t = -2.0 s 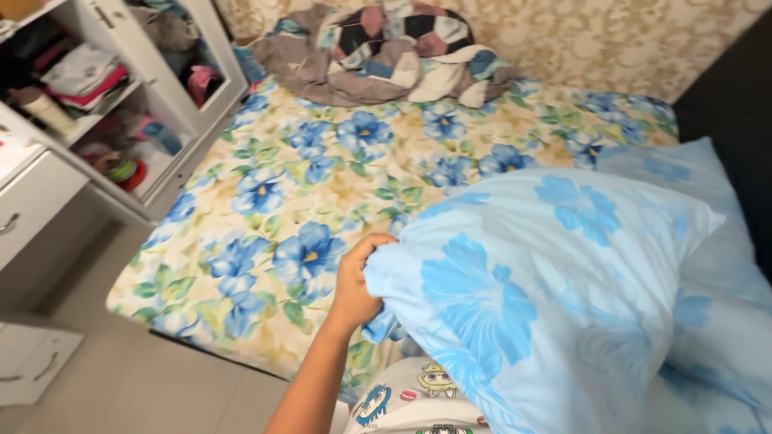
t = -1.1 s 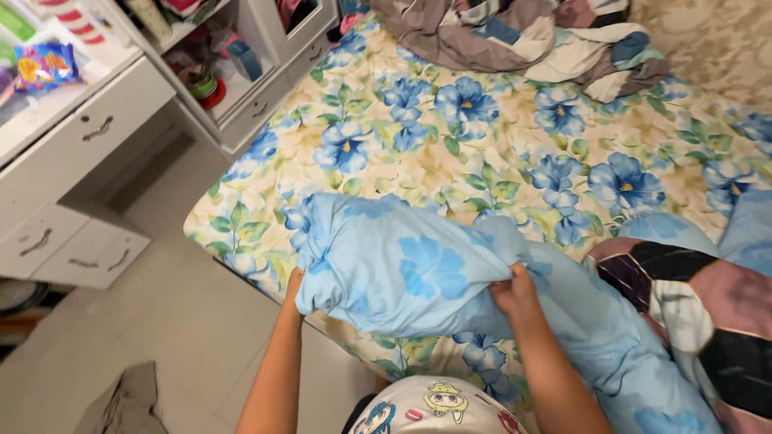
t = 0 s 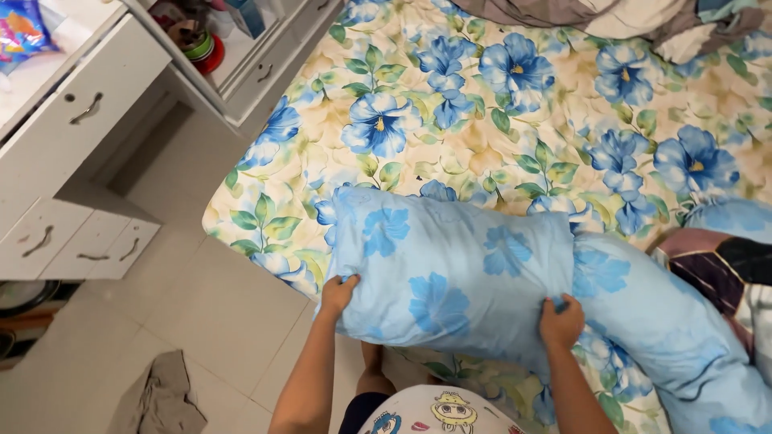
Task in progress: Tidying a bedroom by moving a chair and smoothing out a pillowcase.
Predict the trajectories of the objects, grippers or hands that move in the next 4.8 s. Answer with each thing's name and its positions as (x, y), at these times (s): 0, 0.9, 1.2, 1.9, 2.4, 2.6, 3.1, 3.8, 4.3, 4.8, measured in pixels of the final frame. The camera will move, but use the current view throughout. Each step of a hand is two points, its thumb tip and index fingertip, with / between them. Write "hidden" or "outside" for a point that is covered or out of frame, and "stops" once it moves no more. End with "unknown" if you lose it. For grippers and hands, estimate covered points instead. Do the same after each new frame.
light blue floral pillow: (449, 271) (443, 269) (440, 253) (404, 246) (399, 254) (406, 251) (407, 230) (403, 220) stops
left hand: (358, 275)/(344, 278) (330, 262)/(335, 273) (338, 232)/(337, 235) (418, 265)/(415, 231) (380, 188)/(365, 169) (339, 157)/(307, 150) (336, 141)/(312, 131) (333, 180)/(317, 160) (324, 223)/(308, 201) (399, 178)/(391, 159)
right hand: (548, 295)/(563, 292) (562, 327)/(579, 329) (553, 333)/(550, 332) (496, 280)/(513, 280) (523, 265)/(530, 263) (514, 230)/(533, 240) (523, 214)/(541, 214) (489, 234)/(510, 220) (463, 278)/(484, 257) (447, 217)/(460, 200)

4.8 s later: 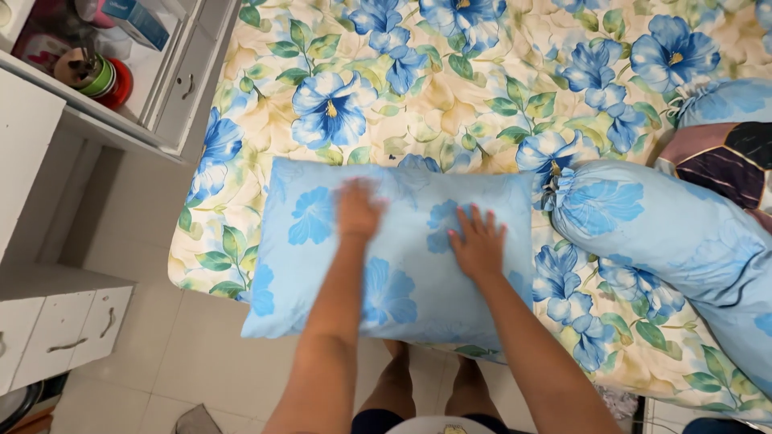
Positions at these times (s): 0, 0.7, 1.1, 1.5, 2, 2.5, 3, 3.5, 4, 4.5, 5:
light blue floral pillow: (396, 251) (396, 251) (421, 270) (430, 284) (362, 377) outside outside outside outside outside outside
left hand: (383, 200)/(369, 178) (351, 278)/(312, 260) (342, 280)/(277, 277) (326, 303)/(298, 302) outside outside outside outside outside outside outside
right hand: (450, 233)/(460, 209) (496, 284)/(530, 265) (498, 291)/(545, 277) (510, 286)/(543, 275) (455, 300)/(471, 264) (324, 424)/(325, 373) outside outside outside outside outside

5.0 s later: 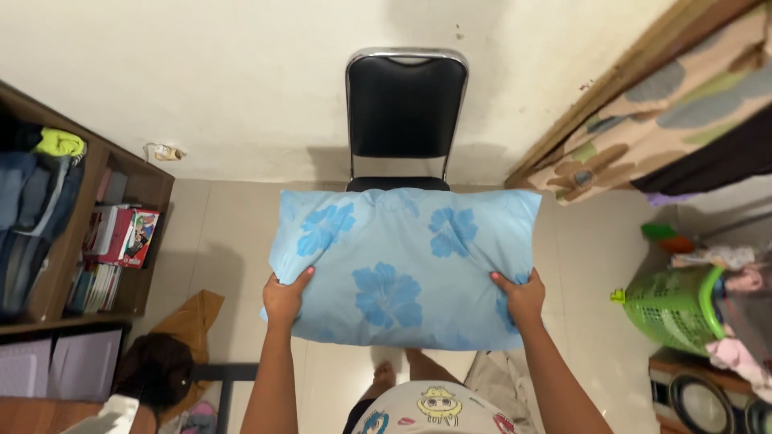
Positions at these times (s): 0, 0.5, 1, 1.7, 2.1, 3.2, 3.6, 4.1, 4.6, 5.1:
light blue floral pillow: (402, 268) (409, 186) (417, 171) (430, 180) (429, 173) (420, 184) (420, 184) (420, 184) (420, 184) hidden
left hand: (311, 271)/(294, 271) (335, 182)/(315, 185) (349, 168)/(333, 158) (364, 163)/(339, 162) (352, 159)/(348, 163) (391, 194)/(370, 175) (334, 242)/(301, 236) (248, 423)/(203, 430) outside outside
right hand: (493, 274)/(514, 266) (480, 194)/(502, 191) (471, 184)/(492, 168) (508, 185)/(521, 194) (509, 169)/(517, 174) (422, 191)/(428, 164) (392, 207)/(394, 176) (304, 331)/(285, 293) outside outside

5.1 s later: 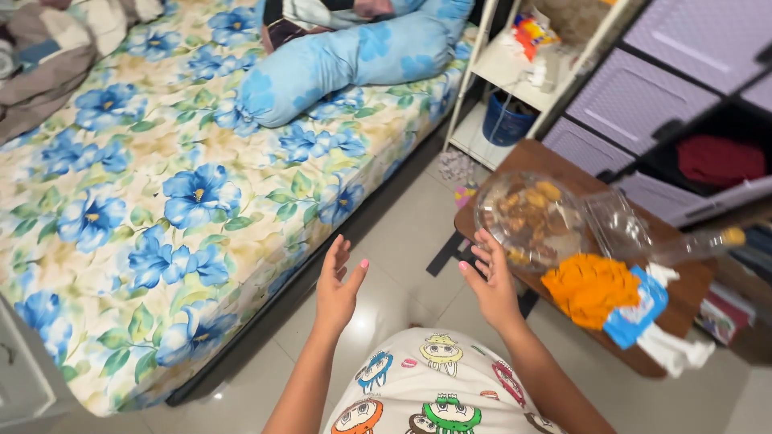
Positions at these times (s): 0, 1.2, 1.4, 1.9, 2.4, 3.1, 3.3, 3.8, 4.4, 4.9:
pink, black and white hexagon-pattern pillow: (316, 17) (316, 17) (316, 17) (316, 17) (318, 35) (263, 68) (215, 88) (191, 124) stops
light blue floral bolster: (344, 60) (344, 60) (344, 60) (344, 60) (344, 60) (344, 60) (344, 60) (344, 60) (352, 76) (301, 39)
left hand: (365, 267)/(341, 239) (343, 63)/(336, 56) (346, 40)/(337, 33) (361, 6)/(347, 11) outside outside/(240, 1) (187, 25)/(179, 36) (354, 62)/(338, 43) (323, 78)/(324, 76) (264, 54)/(258, 38)
right hand: (465, 270)/(481, 237) (400, 60)/(410, 46) (399, 39)/(409, 26) outside outside outside outside outside (402, 62)/(394, 43) (357, 27)/(347, 15)

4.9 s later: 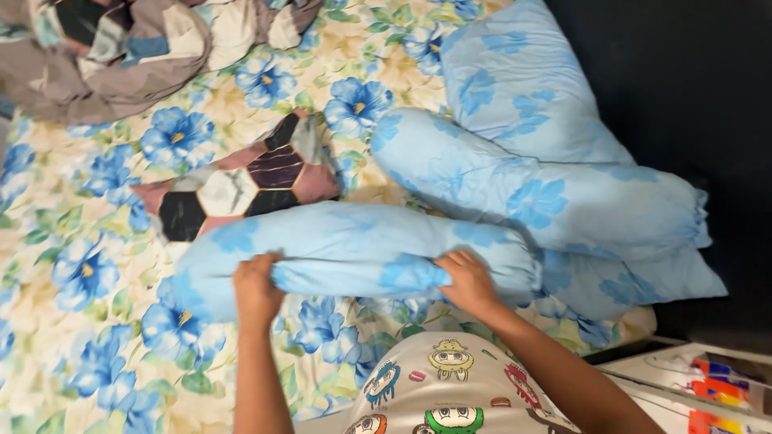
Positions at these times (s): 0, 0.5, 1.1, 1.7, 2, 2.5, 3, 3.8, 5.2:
light blue floral bolster: (356, 253) (208, 340) (222, 308) stops
light blue floral bolster: (537, 195) (537, 195) (537, 195) (535, 175) (538, 170) (413, 175) (234, 253) (222, 223) (222, 223)
light blue floral pillow: (621, 280) (621, 280) (621, 280) (621, 280) (621, 280) (621, 280) (621, 280) (621, 280) (583, 206)
left hand: (276, 281)/(280, 258) (189, 328)/(155, 316) (459, 210)/(461, 176) (466, 176)/(471, 166) (464, 172)/(463, 166) (333, 180)/(329, 170) (123, 283)/(120, 278) (307, 235)/(283, 211) (547, 156)/(546, 140)
right hand: (441, 285)/(436, 264) (371, 281)/(359, 263) (546, 224)/(557, 199) (576, 221)/(580, 200) (581, 227)/(588, 212) (517, 198)/(530, 182) (318, 211)/(311, 195) (416, 229)/(419, 201) (625, 257)/(650, 242)

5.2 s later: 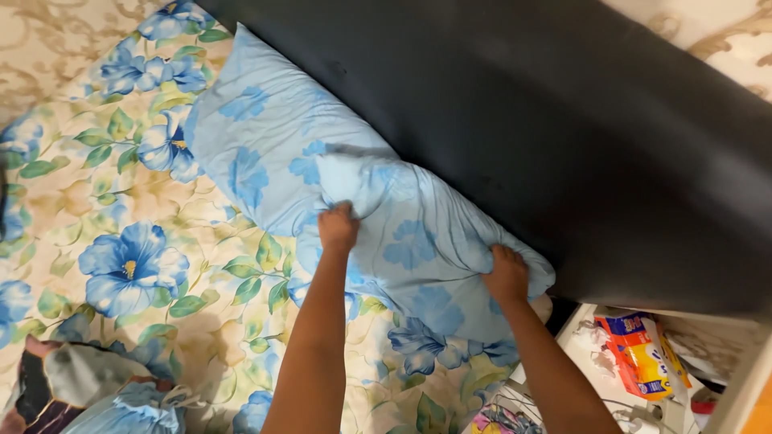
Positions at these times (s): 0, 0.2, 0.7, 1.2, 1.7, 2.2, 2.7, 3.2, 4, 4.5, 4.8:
light blue floral pillow: (422, 247) (431, 251) outside (342, 428) outside (356, 410) outside outside (340, 407) outside outside
left hand: (359, 220)/(348, 204) (360, 245)/(348, 230) outside outside outside outside outside (295, 429)/(258, 414) (231, 381)/(219, 400) outside outside
right hand: (485, 270)/(494, 245) (491, 276)/(499, 252) (440, 344)/(435, 313) (461, 386)/(473, 349) (471, 359)/(481, 334) (496, 397)/(500, 368) (490, 374)/(499, 343) (384, 352)/(374, 324) (409, 265)/(445, 244) (433, 285)/(447, 272) (479, 300)/(488, 289)

